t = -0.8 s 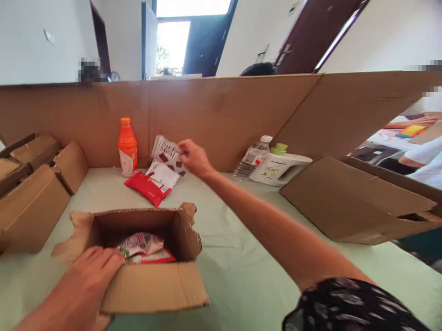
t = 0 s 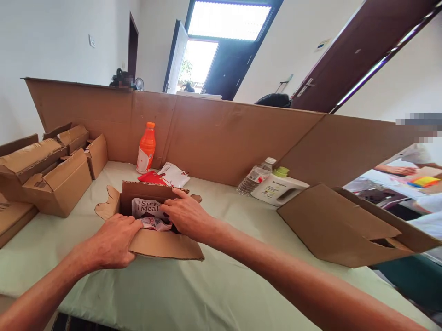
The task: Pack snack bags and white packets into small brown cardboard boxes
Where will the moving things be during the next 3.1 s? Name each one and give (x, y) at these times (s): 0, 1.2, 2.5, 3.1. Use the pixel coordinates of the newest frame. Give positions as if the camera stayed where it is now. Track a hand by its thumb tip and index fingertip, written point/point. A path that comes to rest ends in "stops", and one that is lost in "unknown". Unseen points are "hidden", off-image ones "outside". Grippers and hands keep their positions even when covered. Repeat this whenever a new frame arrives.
left hand: (126, 251)/(138, 236) (123, 229)/(121, 214) (127, 209)/(130, 204) (113, 242)/(127, 217)
right hand: (170, 215)/(165, 215) (182, 197)/(175, 196) (180, 217)/(168, 210) (185, 236)/(173, 221)

